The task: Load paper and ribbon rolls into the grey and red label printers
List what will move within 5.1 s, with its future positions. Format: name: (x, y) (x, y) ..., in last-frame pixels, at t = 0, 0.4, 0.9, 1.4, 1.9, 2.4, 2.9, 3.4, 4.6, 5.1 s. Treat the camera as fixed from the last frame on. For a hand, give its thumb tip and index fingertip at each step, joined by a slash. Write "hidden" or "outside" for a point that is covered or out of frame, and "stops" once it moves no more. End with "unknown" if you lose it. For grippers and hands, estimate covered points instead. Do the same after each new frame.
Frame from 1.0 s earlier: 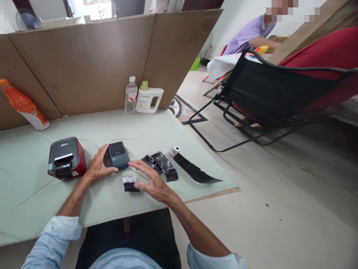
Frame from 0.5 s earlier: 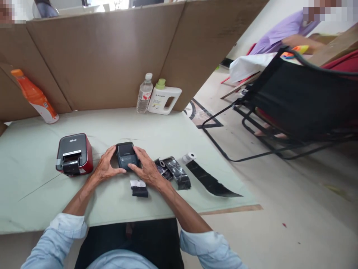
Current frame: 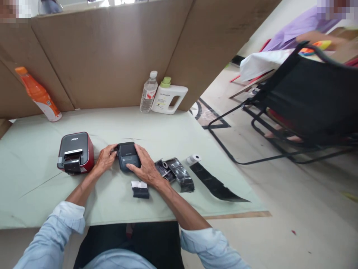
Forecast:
small black and white roll: (140, 190) (140, 190) (140, 190) (140, 190) (140, 190) (140, 190) (140, 190) (140, 190) (139, 185) (141, 179)
left hand: (117, 153)/(120, 145) (120, 154)/(121, 144) (119, 154)/(121, 142) (119, 153)/(121, 141) (121, 151)/(123, 141) (121, 155)/(122, 142) (121, 155)/(123, 143) (121, 154)/(125, 141) (127, 152)/(128, 141) (129, 154)/(130, 142)
right hand: (127, 164)/(133, 143) (127, 165)/(135, 144) (127, 165)/(137, 144) (128, 163)/(137, 143) (131, 160)/(138, 143) (125, 168)/(138, 142) (124, 169)/(138, 142) (128, 163)/(137, 143) (144, 190)/(137, 183) (141, 180)/(144, 186)

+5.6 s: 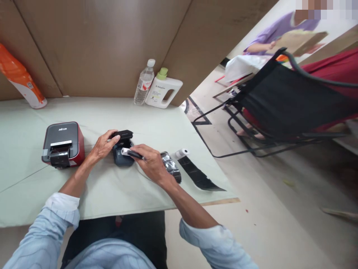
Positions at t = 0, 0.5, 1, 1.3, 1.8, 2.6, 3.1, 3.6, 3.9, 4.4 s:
small black and white roll: (129, 153) (121, 145) (121, 144) (121, 144) (121, 147) (124, 147) (122, 147) (124, 148) (124, 148) hidden
left hand: (119, 136)/(120, 132) (118, 133)/(119, 132) (118, 133)/(119, 132) (118, 132)/(119, 132) (119, 133)/(120, 132) (122, 138)/(122, 133) (121, 138)/(122, 133) (121, 137)/(121, 133) (121, 138)/(121, 133) (122, 147)/(124, 136)
right hand: (132, 154)/(126, 151) (129, 146)/(121, 145) (129, 145)/(121, 145) (130, 146)/(121, 144) (127, 147)/(122, 148) (128, 157)/(123, 159) (123, 158)/(119, 149) (125, 159)/(122, 160) (125, 163)/(121, 162) (126, 164)/(121, 161)

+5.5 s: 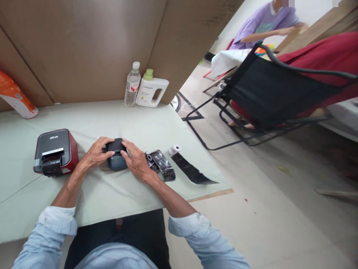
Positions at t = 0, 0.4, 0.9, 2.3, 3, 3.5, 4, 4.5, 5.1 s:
left hand: (114, 152)/(116, 143) (114, 150)/(115, 143) (114, 151)/(115, 141) (117, 156)/(116, 145) (119, 157)/(117, 144) (123, 168)/(107, 141) (111, 153)/(109, 143) stops
right hand: (122, 151)/(119, 142) (122, 152)/(118, 143) (120, 152)/(121, 139) (121, 155)/(120, 142) (122, 151)/(120, 141) (128, 156)/(119, 142) (121, 152)/(118, 140) (113, 170)/(119, 142) (113, 171)/(119, 140)

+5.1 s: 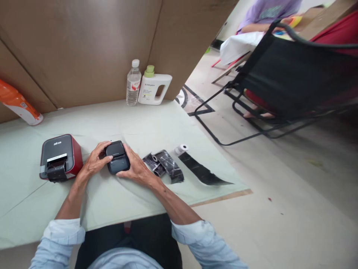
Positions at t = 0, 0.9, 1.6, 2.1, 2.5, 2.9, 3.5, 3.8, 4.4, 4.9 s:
grey label printer: (117, 158) (117, 158) (116, 158) (116, 156) (126, 140) (137, 128) (135, 131) stops
short black ribbon roll: (153, 165) (153, 165) (153, 165) (153, 165) (153, 165) (153, 165) (154, 157) (155, 155) (154, 156) (148, 152)
long glossy black ribbon roll: (169, 166) (169, 166) (169, 166) (167, 161) (165, 157) (165, 158) (168, 158) (170, 158) (170, 159) (174, 158)
left hand: (112, 157)/(113, 144) (110, 154)/(112, 145) (114, 165)/(110, 144) (115, 172)/(114, 141) (125, 156)/(123, 126) (136, 142)/(135, 116) (148, 163)/(151, 149) (146, 159)/(153, 152) (146, 152)/(148, 144) (143, 145)/(144, 142)
right hand: (117, 174)/(122, 142) (117, 175)/(120, 143) (116, 175)/(121, 141) (145, 163)/(145, 148) (154, 167)/(163, 151) (157, 168)/(164, 152) (163, 163)/(167, 154) (170, 162)/(169, 154) (177, 161)/(174, 154) (184, 162)/(178, 156)

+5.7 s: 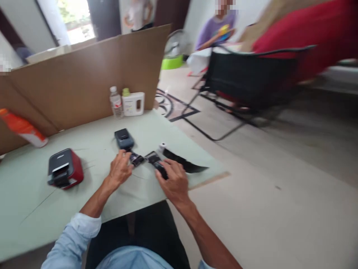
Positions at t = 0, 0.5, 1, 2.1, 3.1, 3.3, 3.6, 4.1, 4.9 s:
red and black label printer: (65, 168) (63, 173) (65, 173) (66, 173) (75, 169) (75, 168) (75, 168) (76, 168) (90, 163)
long glossy black ribbon roll: (157, 164) (155, 169) (156, 172) stops
left hand: (129, 166)/(131, 155) (64, 178)/(49, 166) (66, 184)/(56, 171) (70, 184)/(55, 172) (82, 181)/(64, 169) (82, 181)/(64, 169) (82, 181)/(65, 170) (83, 182)/(66, 170) (96, 179)/(78, 165)
right hand: (156, 169)/(156, 163) (153, 175)/(153, 167) (139, 181)/(137, 174) (80, 199)/(79, 172) (90, 194)/(89, 168) (90, 194)/(89, 169) (91, 194)/(89, 169) (91, 195)/(89, 169) (103, 190)/(102, 166)

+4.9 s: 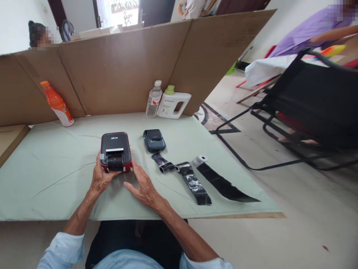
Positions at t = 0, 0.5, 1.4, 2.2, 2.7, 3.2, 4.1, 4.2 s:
red and black label printer: (116, 152) (126, 153) stops
short black ribbon roll: (163, 162) (163, 162) (163, 162) (169, 159) (171, 162) (173, 166) stops
left hand: (121, 170)/(104, 150) (125, 171)/(112, 148) (123, 168)/(116, 141) (125, 171)/(119, 151) (119, 166)/(114, 143) (122, 166)/(119, 149) (118, 164)/(118, 158) (119, 164)/(117, 159)
right hand: (125, 182)/(130, 158) (139, 175)/(144, 156) (152, 145)/(159, 132) (170, 167)/(166, 159) (159, 166)/(157, 156) (139, 166)/(139, 148) (132, 167)/(140, 149) (132, 167)/(139, 149)

